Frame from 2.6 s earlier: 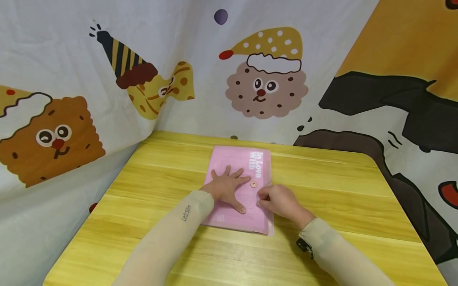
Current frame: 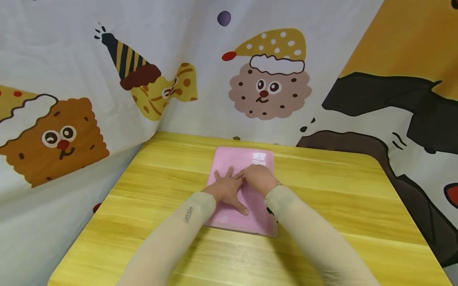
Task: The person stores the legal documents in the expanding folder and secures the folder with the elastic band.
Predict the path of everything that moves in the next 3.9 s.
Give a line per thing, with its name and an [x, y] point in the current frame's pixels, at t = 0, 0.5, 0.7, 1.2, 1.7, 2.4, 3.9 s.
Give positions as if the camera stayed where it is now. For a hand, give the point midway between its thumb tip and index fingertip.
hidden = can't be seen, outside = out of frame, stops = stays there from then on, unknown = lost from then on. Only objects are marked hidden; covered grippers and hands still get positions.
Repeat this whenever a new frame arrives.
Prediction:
right hand: [249, 178] [253, 180] [253, 180] [254, 183] [255, 183] [255, 183] [258, 187]

